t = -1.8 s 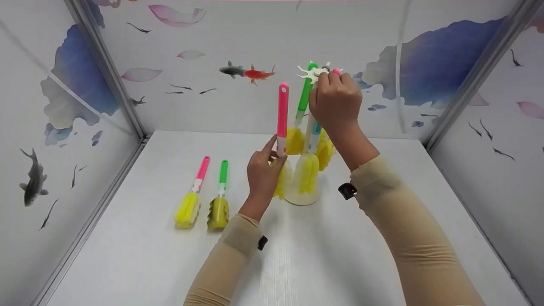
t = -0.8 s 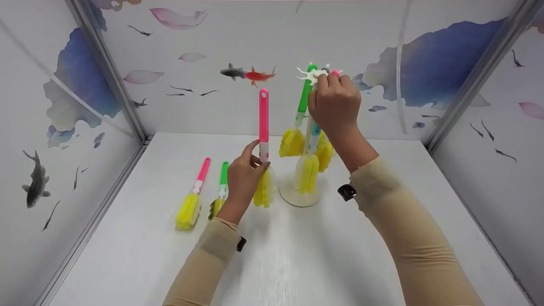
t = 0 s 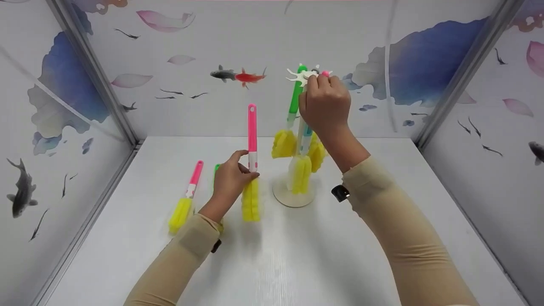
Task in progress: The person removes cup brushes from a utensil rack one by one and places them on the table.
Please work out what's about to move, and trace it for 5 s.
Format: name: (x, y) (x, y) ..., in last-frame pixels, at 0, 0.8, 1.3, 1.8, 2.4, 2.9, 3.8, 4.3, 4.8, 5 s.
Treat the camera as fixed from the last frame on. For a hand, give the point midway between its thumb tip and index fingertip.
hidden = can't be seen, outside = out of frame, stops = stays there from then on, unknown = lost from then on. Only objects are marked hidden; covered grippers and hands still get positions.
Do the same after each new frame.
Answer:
pink-handled yellow sponge brush: (252, 163) (254, 178) (249, 184) (248, 190) (244, 189) (247, 195) stops
left hand: (258, 164) (259, 178) (254, 183) (254, 191) (250, 190) (252, 194) (251, 195) (252, 184) (258, 176) (260, 172)

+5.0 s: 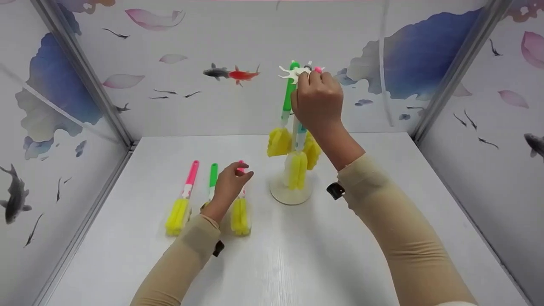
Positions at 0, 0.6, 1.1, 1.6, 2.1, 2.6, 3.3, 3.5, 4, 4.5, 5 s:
white utensil rack: (296, 135) (296, 135) (296, 135) (296, 135) (297, 134) (308, 136) (314, 136) stops
left hand: (255, 171) (266, 170) (279, 178) (283, 174) (289, 168) (298, 168) (302, 168) (303, 169) (307, 171) (300, 172) (297, 173)
right hand: (305, 83) (308, 81) (316, 80) (319, 76) (324, 76) (331, 82) (336, 83) (332, 82) stops

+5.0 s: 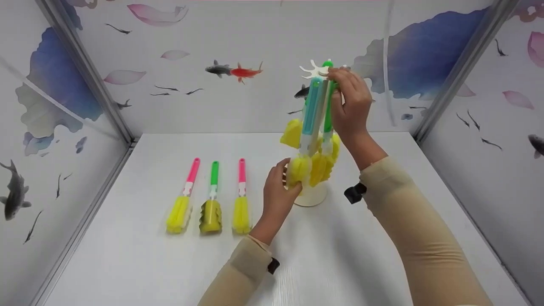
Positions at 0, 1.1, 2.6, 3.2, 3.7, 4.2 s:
blue-handled yellow sponge brush: (307, 135) (276, 150) (272, 184) (272, 189) (271, 192) (271, 193)
left hand: (300, 172) (280, 182) (274, 204) (276, 207) stops

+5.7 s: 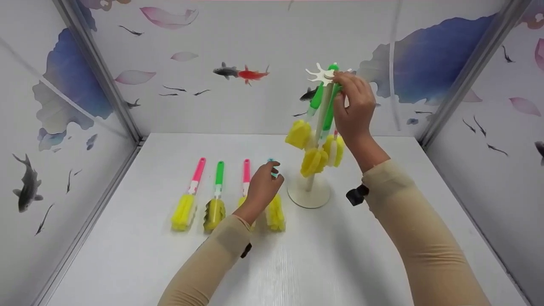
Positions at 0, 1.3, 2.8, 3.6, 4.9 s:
left hand: (285, 170) (301, 108) (335, 88) (336, 81) (335, 81)
right hand: (340, 85) (338, 85) (349, 112) (331, 134) (333, 140)

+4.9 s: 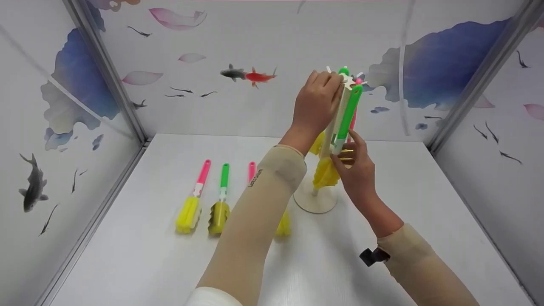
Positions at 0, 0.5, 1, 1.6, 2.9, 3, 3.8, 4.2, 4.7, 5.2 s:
green-handled yellow sponge brush: (341, 139) (358, 145) (369, 154) (367, 169) (354, 189) (354, 190) (349, 196) stops
right hand: (343, 145) (360, 152) (371, 158) (371, 168) (359, 184) (359, 185) (353, 193) (358, 179) (366, 156) (360, 145)

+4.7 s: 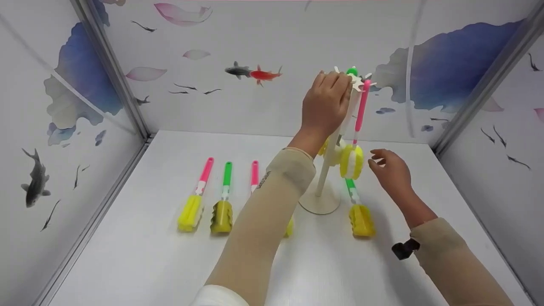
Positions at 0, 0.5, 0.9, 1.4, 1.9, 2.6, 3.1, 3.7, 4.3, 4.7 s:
pink-handled yellow and white sponge brush: (358, 131) (358, 131) (357, 131) (357, 131) (357, 132) (355, 133) (356, 134) (359, 134) (375, 133) (382, 138)
right hand: (372, 158) (366, 146) (355, 140) (358, 133) (356, 135) (355, 136) (356, 137) (360, 137) (374, 136) (382, 143)

